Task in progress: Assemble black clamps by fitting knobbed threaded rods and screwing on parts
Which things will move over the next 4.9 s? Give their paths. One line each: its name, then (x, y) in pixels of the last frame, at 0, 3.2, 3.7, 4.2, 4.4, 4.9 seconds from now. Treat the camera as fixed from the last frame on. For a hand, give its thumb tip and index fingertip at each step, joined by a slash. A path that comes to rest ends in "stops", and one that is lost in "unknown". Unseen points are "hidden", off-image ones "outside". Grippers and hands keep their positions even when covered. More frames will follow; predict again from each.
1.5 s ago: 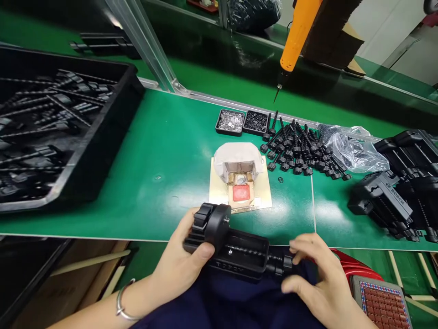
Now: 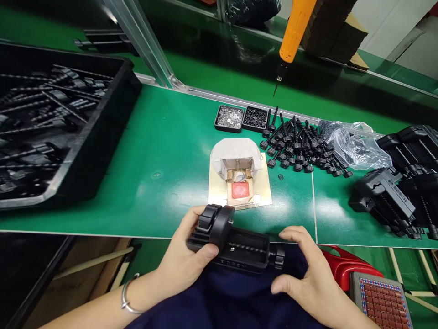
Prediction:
black plastic clamp body: (229, 241) (253, 182) (249, 176) (254, 176) (256, 176) (259, 176)
left hand: (217, 243)/(217, 214) (240, 201)/(238, 135) (248, 196)/(251, 159) unknown
right hand: (276, 268)/(277, 252) (251, 170)/(249, 149) (263, 148)/(257, 146) (248, 117)/(253, 117) (253, 120)/(257, 119) (239, 118)/(242, 117)

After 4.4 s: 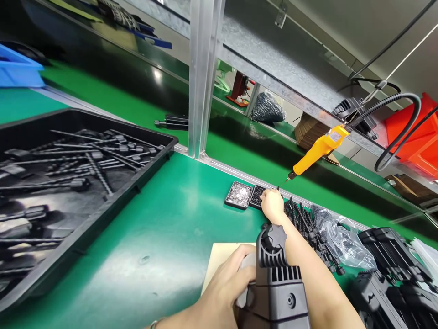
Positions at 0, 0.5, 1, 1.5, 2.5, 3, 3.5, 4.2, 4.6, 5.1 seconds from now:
black plastic clamp body: (276, 285) (277, 284) (278, 284) (279, 283) (282, 303) (284, 298) (284, 289) (285, 296) (285, 303) (285, 304)
left hand: (266, 325)/(276, 272) (259, 322)/(273, 275) outside/(274, 281) outside/(273, 286) (259, 310)/(274, 282) (263, 314)/(281, 282) (266, 324)/(273, 286) (264, 313)/(273, 289) (265, 304)/(274, 286) (266, 306)/(278, 284)
right hand: (260, 196)/(264, 194) (250, 194)/(252, 193) (240, 199)/(244, 196) (240, 198)/(244, 196) (290, 297)/(294, 303) (294, 210)/(290, 213) (261, 199)/(264, 198) (292, 232)/(294, 239) (288, 300)/(294, 309) (284, 309)/(292, 311)

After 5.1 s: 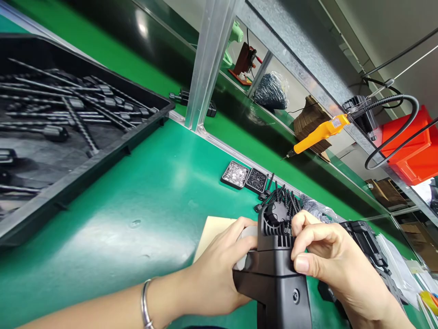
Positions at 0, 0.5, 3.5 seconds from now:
right hand: (289, 267)/(293, 270) (294, 269)/(294, 241) unknown

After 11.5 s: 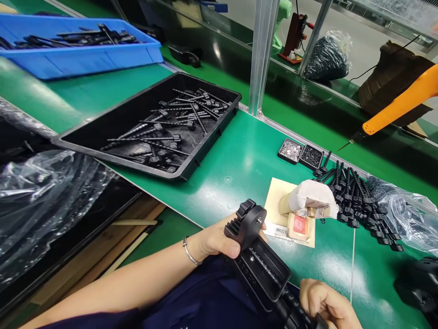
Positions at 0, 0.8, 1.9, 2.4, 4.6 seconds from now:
black plastic clamp body: (257, 254) (259, 243) (261, 244) (264, 249) (263, 252)
black knobbed threaded rod: (296, 311) (307, 283) (303, 279) stops
left hand: (232, 259)/(264, 229) (238, 249)/(260, 223) (244, 254)/(265, 228) (249, 263)/(265, 232) (249, 269)/(264, 237)
right hand: outside/(313, 324) (317, 298)/(310, 275) (307, 292)/(303, 282) (305, 283)/(300, 282) (302, 279)/(296, 273)

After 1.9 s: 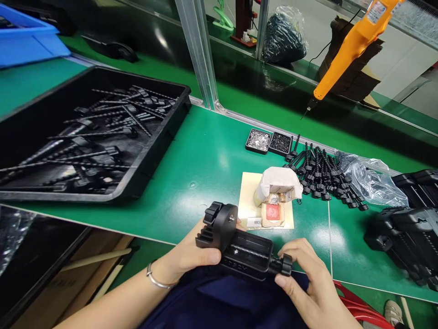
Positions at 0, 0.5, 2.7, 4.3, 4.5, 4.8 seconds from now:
black plastic clamp body: (235, 244) (239, 248) (238, 251) (333, 262) (339, 233) (299, 212)
left hand: (214, 260)/(239, 227) (222, 267)/(240, 230) (222, 273)/(239, 235) unknown
right hand: (280, 276)/(280, 267) (280, 267)/(277, 267) (277, 264)/(274, 259) (280, 277)/(372, 235) (305, 231)/(361, 186) (275, 209)/(312, 188)

